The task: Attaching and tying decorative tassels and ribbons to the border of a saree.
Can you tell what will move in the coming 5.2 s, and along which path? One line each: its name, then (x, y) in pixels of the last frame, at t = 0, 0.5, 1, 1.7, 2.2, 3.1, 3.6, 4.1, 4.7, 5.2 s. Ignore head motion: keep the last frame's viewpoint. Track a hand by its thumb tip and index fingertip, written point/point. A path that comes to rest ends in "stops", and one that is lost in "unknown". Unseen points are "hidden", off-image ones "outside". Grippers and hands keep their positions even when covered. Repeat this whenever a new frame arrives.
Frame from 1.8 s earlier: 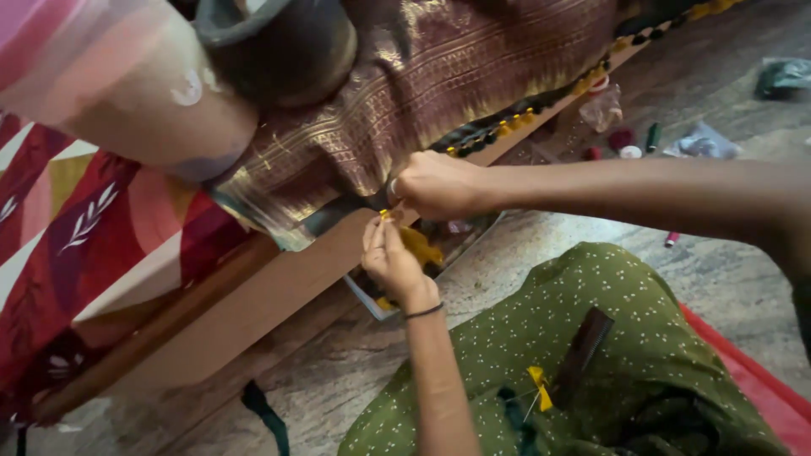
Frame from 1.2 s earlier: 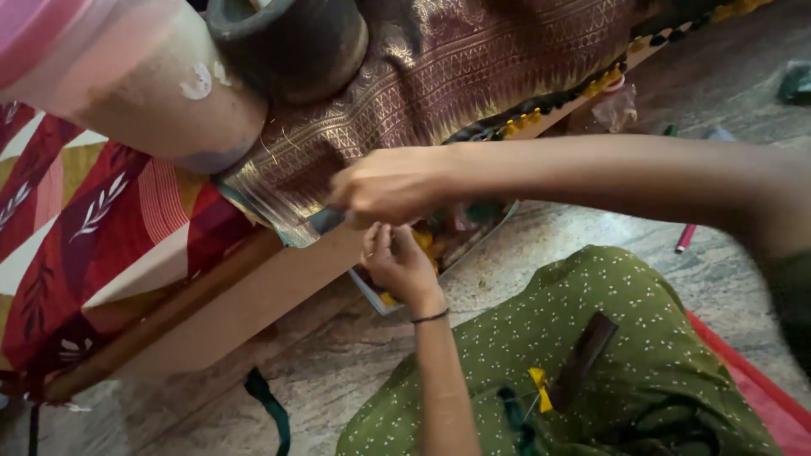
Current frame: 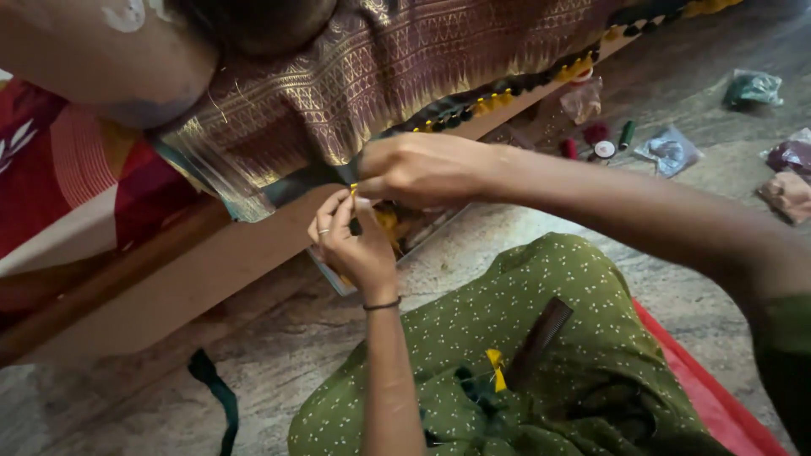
long yellow silk thread bundle: (384, 222) (387, 229) (379, 213) (389, 214) (387, 201) (399, 204) (399, 210) (395, 211) (397, 216) (408, 211)
left hand: (363, 198)/(360, 196) (366, 198)/(366, 194) (371, 191)/(365, 190) (371, 183)/(375, 196) (384, 194)/(369, 195) (378, 174)/(375, 171) (374, 177)/(370, 177) (353, 177)/(348, 181) (352, 173)/(353, 180) (384, 178)/(380, 174)
right hand: (378, 196)/(359, 188) (371, 188)/(363, 180) (390, 209)/(377, 191) (373, 161)/(376, 161) (382, 162)/(380, 167) (393, 166)/(390, 160) (391, 182)/(385, 167) (394, 177)/(394, 180) (397, 179)/(397, 181) (397, 168)/(399, 167)

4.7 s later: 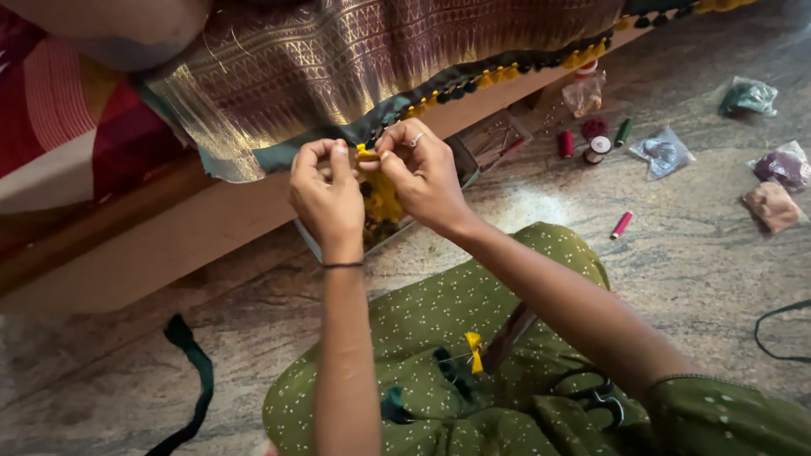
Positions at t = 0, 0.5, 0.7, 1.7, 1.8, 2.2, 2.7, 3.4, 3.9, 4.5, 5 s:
black-handled scissors: (570, 394) (570, 394) (570, 394) (570, 394) (570, 394) (570, 394) (570, 394) (570, 394) (570, 394) (543, 381) (546, 380)
long yellow silk thread bundle: (381, 187) (393, 182) (387, 176) (381, 177) (381, 177) (382, 177) (378, 181) (390, 183) (394, 175) (392, 163) (413, 169)
left hand: (337, 139)/(339, 147) (369, 145)/(366, 141) (366, 140)/(360, 133) (343, 136)/(344, 139) (344, 135)/(346, 138) (347, 141)/(350, 142) (353, 146)/(354, 146) (357, 135)/(384, 149) (353, 132)/(371, 156) (380, 143)/(357, 129) (387, 123)/(368, 138)
right hand: (383, 149)/(383, 150) (383, 135)/(385, 134) (380, 129)/(377, 122) (362, 139)/(359, 129) (361, 141)/(357, 128) (370, 143)/(374, 140) (372, 147)/(368, 145) (392, 119)/(390, 115) (390, 118)/(388, 122) (579, 377)/(561, 362) (596, 398)/(568, 386)

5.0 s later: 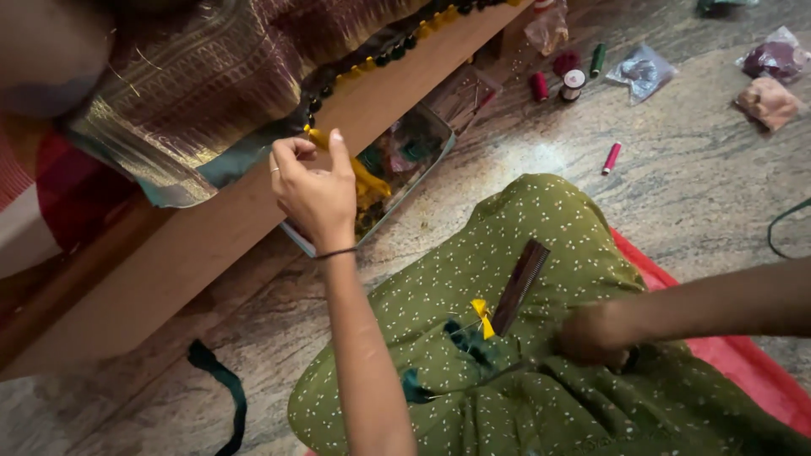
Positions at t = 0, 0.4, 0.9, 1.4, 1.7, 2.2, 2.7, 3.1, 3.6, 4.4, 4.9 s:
black-handled scissors: (551, 357) (541, 334) (466, 178) (451, 184) (451, 182) (471, 174) (456, 125) (448, 119) (446, 129) (428, 130) (431, 132)
long yellow silk thread bundle: (362, 175) (359, 186) (358, 191) (358, 191) (358, 191) (340, 175) (358, 211) (346, 207) (352, 219) (348, 222) (344, 217)
left hand: (324, 133)/(309, 152) (335, 134)/(310, 152) (307, 163)/(315, 163) (308, 171)/(313, 168) (309, 172)/(314, 169) (315, 154)/(315, 154) (324, 168)/(344, 164) (326, 183)/(345, 177) stops
right hand: (611, 362)/(581, 354) (598, 315)/(597, 305) (505, 223)/(530, 215) (488, 216)/(514, 217) (486, 216)/(511, 217) (514, 207)/(540, 207) (507, 174)/(535, 135) (501, 159)/(505, 123) (501, 164)/(509, 131) (475, 166)/(483, 127) (483, 160)/(487, 133)

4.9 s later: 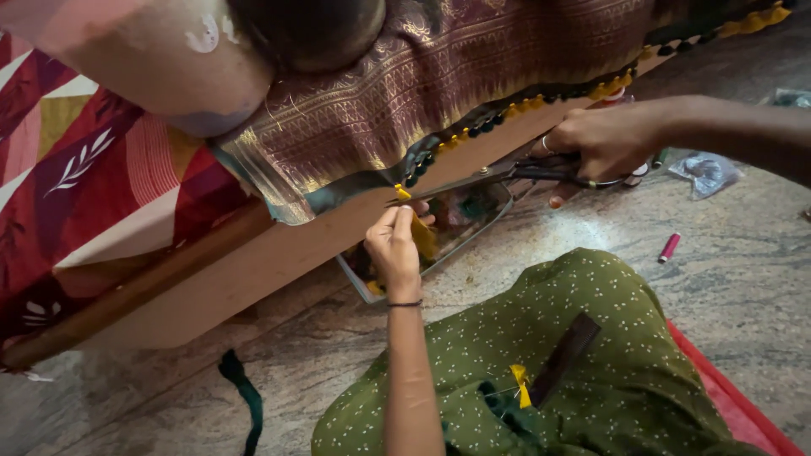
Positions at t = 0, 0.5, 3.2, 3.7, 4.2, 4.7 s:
black-handled scissors: (504, 174) (526, 200) hidden hidden (597, 415) (597, 415)
long yellow silk thread bundle: (422, 236) (425, 238) (526, 289) stops
maroon and gold saree: (444, 66) (444, 66) (444, 66) (444, 66) (444, 66) (400, 92)
small yellow tassel: hidden (397, 181) (391, 181) (380, 189) (388, 188) (399, 190)
left hand: (405, 205)/(421, 205) (401, 211)/(414, 209) (387, 189)/(386, 185) (376, 194)/(375, 195) (391, 186)/(388, 179) (383, 183)/(392, 188)
right hand: (553, 205)/(557, 182) (573, 234)/(593, 226) (646, 227)/(647, 235) (424, 208)/(420, 206) (423, 194)/(422, 199) (567, 87)/(554, 93)

